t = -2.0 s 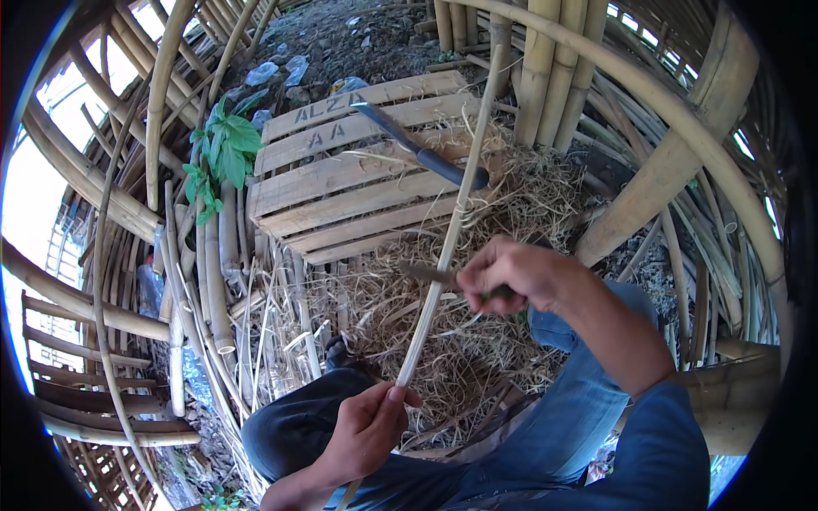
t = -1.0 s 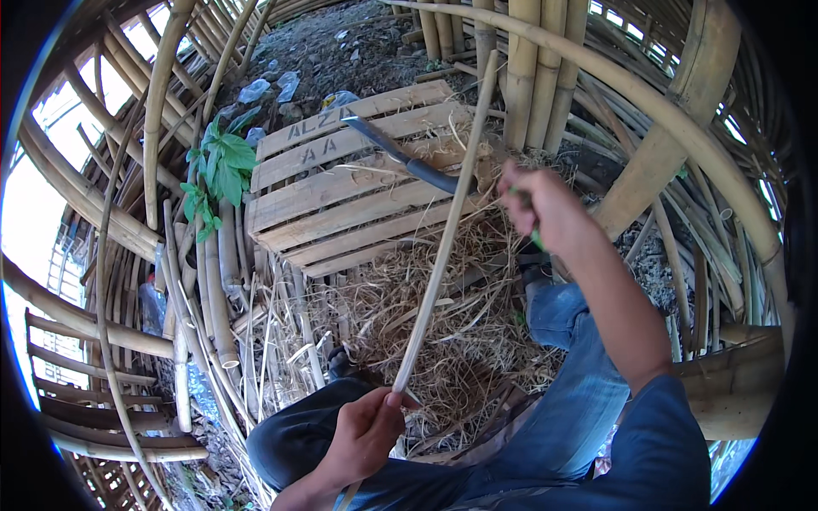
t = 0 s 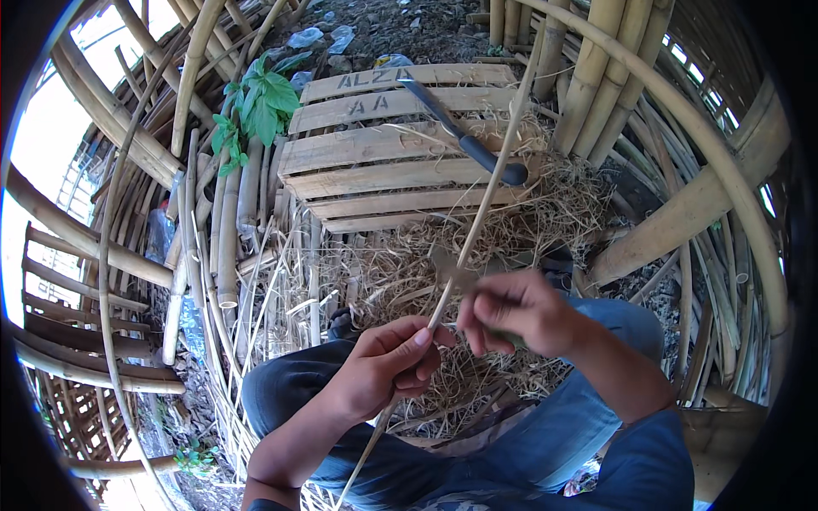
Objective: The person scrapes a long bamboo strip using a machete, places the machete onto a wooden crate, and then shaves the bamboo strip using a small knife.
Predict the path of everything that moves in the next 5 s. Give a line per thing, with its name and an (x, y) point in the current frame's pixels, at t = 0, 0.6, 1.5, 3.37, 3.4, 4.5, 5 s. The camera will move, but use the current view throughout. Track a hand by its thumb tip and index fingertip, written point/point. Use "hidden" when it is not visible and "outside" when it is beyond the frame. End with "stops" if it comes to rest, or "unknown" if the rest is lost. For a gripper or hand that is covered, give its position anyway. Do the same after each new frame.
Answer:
long thin bamboo strip: (454, 278) (474, 292) (468, 288) (457, 288) (457, 288) (443, 293) (434, 295)
small knife with green handle: (476, 287) (456, 345) (454, 346) (454, 340) (454, 340) (536, 223) (462, 323)
left hand: (422, 329)/(449, 339) (440, 352)/(453, 357) (430, 351)/(450, 361) (419, 355)/(439, 371) (418, 355)/(438, 371) (403, 362)/(428, 383) (408, 351)/(430, 368)
right hand: (490, 277)/(483, 311) (452, 342)/(474, 372) (448, 344)/(466, 375) (436, 351)/(457, 353) (437, 349)/(460, 351) (521, 226)/(536, 256) (450, 330)/(475, 326)

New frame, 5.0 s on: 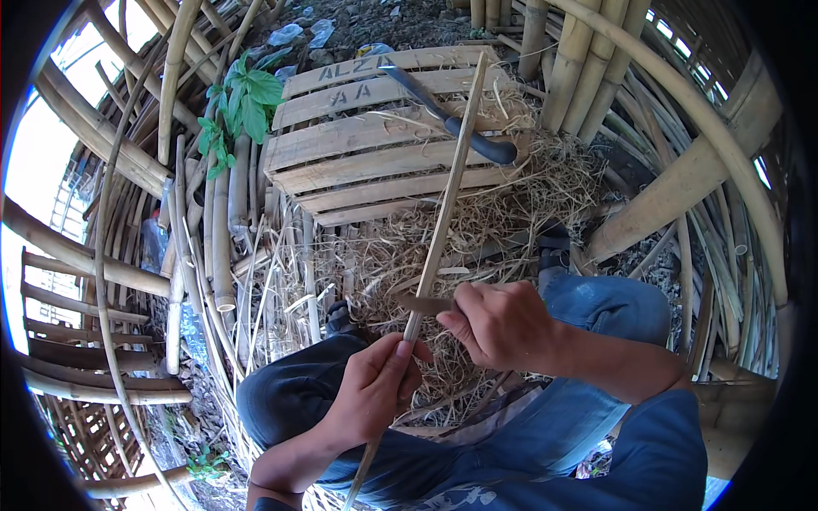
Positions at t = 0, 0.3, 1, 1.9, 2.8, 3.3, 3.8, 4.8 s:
long thin bamboo strip: (427, 281) (423, 278) (441, 288) (434, 285) (463, 291) (434, 269) (449, 287) (429, 277)
small knife with green handle: (458, 308) (457, 293) (507, 196) (480, 259) (586, 118) (467, 289) (510, 206) (458, 283)
left hand: (404, 341)/(428, 356) (401, 341)/(425, 358) (407, 358)/(429, 375) (405, 362)/(416, 363) (399, 390)/(405, 387) (399, 353)/(424, 361) (407, 372)/(429, 386) (397, 360)/(424, 374)
right hand: (446, 316)/(472, 310) (450, 300)/(476, 294) (496, 202)/(515, 220) (471, 264)/(495, 266) (574, 124)/(584, 151) (460, 290)/(484, 288) (500, 215)/(514, 231) (454, 293)/(484, 281)

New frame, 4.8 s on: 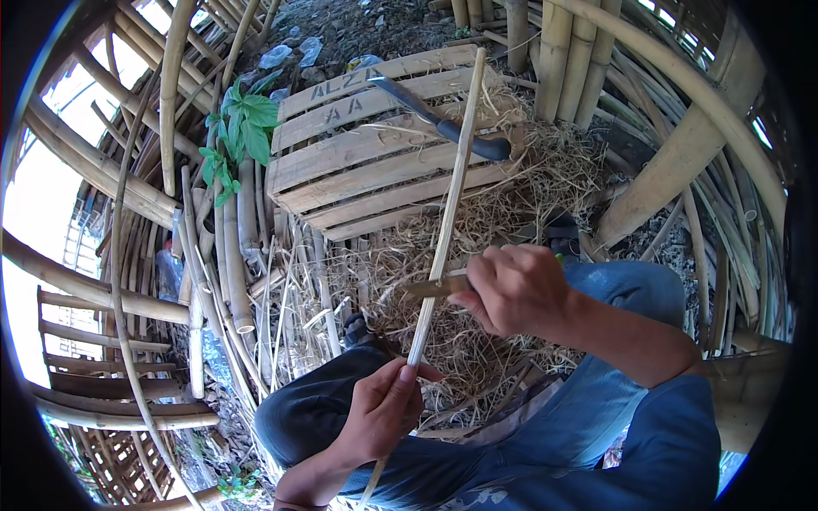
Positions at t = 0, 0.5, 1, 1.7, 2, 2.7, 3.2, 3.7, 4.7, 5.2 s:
long thin bamboo strip: (433, 281) (437, 284) (443, 287) (445, 291) (433, 291) (470, 278) (429, 311) (439, 321) (449, 331) (447, 337)
small knife with green handle: (463, 284) (490, 226) (508, 179) (527, 127) (624, 104) (553, 151) (470, 269) (467, 298) (470, 324) (494, 247)
left hand: (409, 365)/(437, 376) (408, 373)/(437, 384) (410, 377)/(436, 389) (416, 377)/(440, 388) (405, 382)/(427, 393) (427, 363)/(444, 367) (422, 302)/(453, 301) (440, 321)/(461, 315) (447, 340)/(463, 320) (440, 336)/(455, 316)
right hand: (459, 294)/(487, 279) (479, 235)/(507, 222) (505, 184)/(523, 174) (534, 126)/(547, 128) (616, 88)/(623, 114) (512, 148)/(514, 169) (466, 273)/(473, 299) (466, 300)/(481, 322) (466, 326)/(482, 350) (489, 253)/(497, 280)

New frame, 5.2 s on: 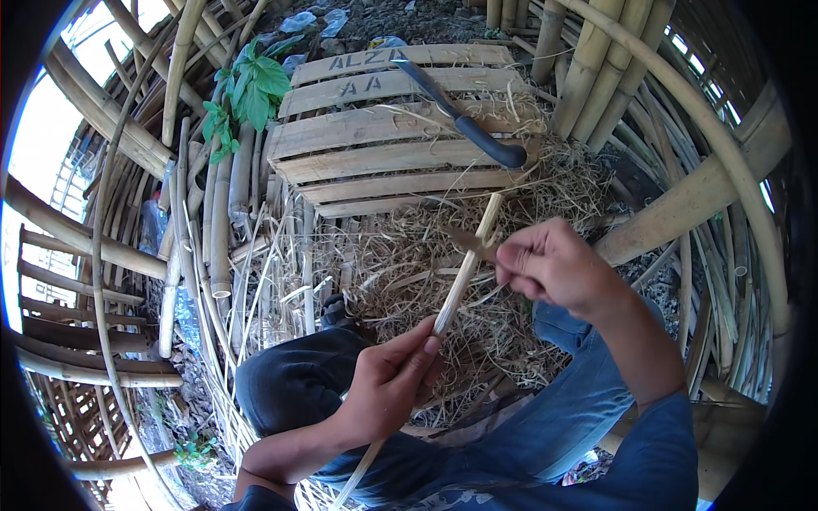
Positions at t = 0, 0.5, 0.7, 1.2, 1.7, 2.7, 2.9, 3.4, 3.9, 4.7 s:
long thin bamboo strip: (435, 340) (424, 339) (422, 340) (431, 345) (425, 353) (424, 346) (426, 347) (434, 355) (427, 349) (426, 353)
small knife with green handle: (498, 257) (458, 337) (453, 339) (532, 214) (454, 342) (462, 328) (458, 338) (547, 206) (453, 332) (478, 309)
left hand: (429, 339)/(446, 319) (419, 333)/(445, 337) (419, 331)/(441, 340) (427, 335)/(450, 356) (429, 339)/(442, 359) (419, 325)/(446, 352) (421, 329)/(446, 352) (431, 343)/(453, 363) (427, 341)/(446, 336) (433, 348)/(449, 339)
right hand: (493, 262)/(495, 290) (460, 330)/(468, 352) (447, 340)/(459, 362) (526, 207)/(527, 235) (450, 341)/(456, 367) (457, 324)/(470, 352) (453, 336)/(468, 362) (537, 202)/(538, 231) (449, 330)/(460, 352) (480, 297)/(487, 325)

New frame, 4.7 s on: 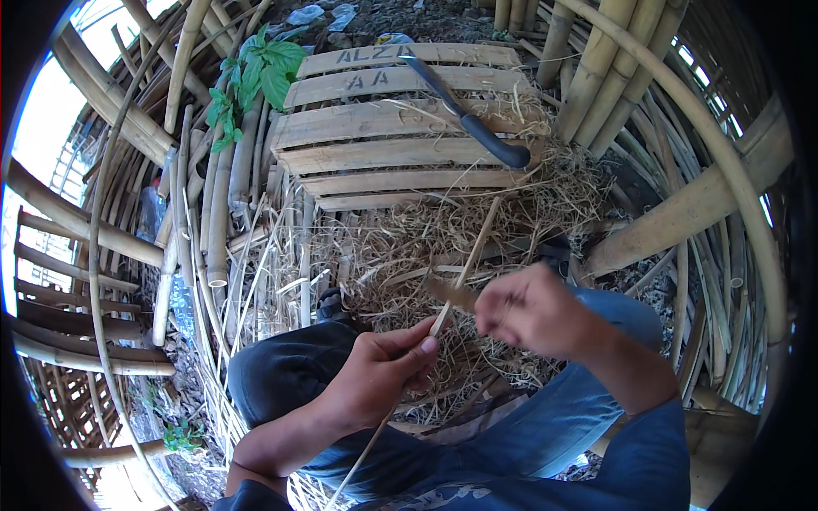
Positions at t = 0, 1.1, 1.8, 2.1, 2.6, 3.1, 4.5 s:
long thin bamboo strip: (424, 347) (428, 348) (422, 349) (429, 353) (422, 343) (414, 346) (405, 332)
small knife with green handle: (478, 304) (449, 341) (495, 269) (535, 229) (458, 323) (474, 280) (488, 252)
left hand: (432, 342)/(448, 334) (431, 345)/(451, 341) (429, 344)/(447, 333) (432, 354)/(449, 341) (426, 339)/(443, 333) (420, 347)/(432, 332) (407, 347)/(413, 324)
right hand: (481, 292)/(487, 320) (445, 338)/(460, 366) (491, 267)/(495, 291) (534, 217)/(533, 253) (447, 330)/(473, 327) (459, 290)/(483, 299) (477, 250)/(507, 251)

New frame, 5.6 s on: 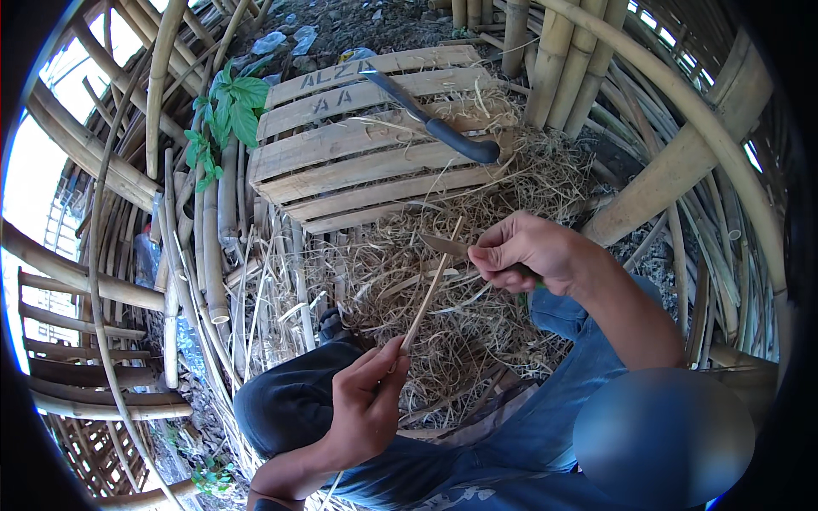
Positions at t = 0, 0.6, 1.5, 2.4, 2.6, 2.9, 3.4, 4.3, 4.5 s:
long thin bamboo strip: (397, 358) (395, 354) (398, 356) (389, 358) (391, 357) (386, 358) (384, 361) (415, 348) (448, 331)
small knife with green handle: (476, 254) (452, 298) (446, 304) (464, 250) (437, 315) (444, 296) (453, 285) (489, 238) (524, 198)
left hand: (404, 363)/(406, 340) (399, 353)/(412, 344) (401, 351)/(421, 344) (396, 348)/(415, 350) (397, 347)/(415, 350) (391, 346)/(411, 349) (393, 349)/(410, 352) (404, 347)/(431, 344) (429, 363)/(451, 350)
right hand: (468, 254)/(482, 278) (445, 301)/(460, 308) (437, 313)/(460, 319) (457, 259)/(470, 283) (431, 317)/(449, 327) (436, 290)/(452, 305) (440, 283)/(461, 292) (447, 252)/(455, 271) (487, 193)/(491, 209)

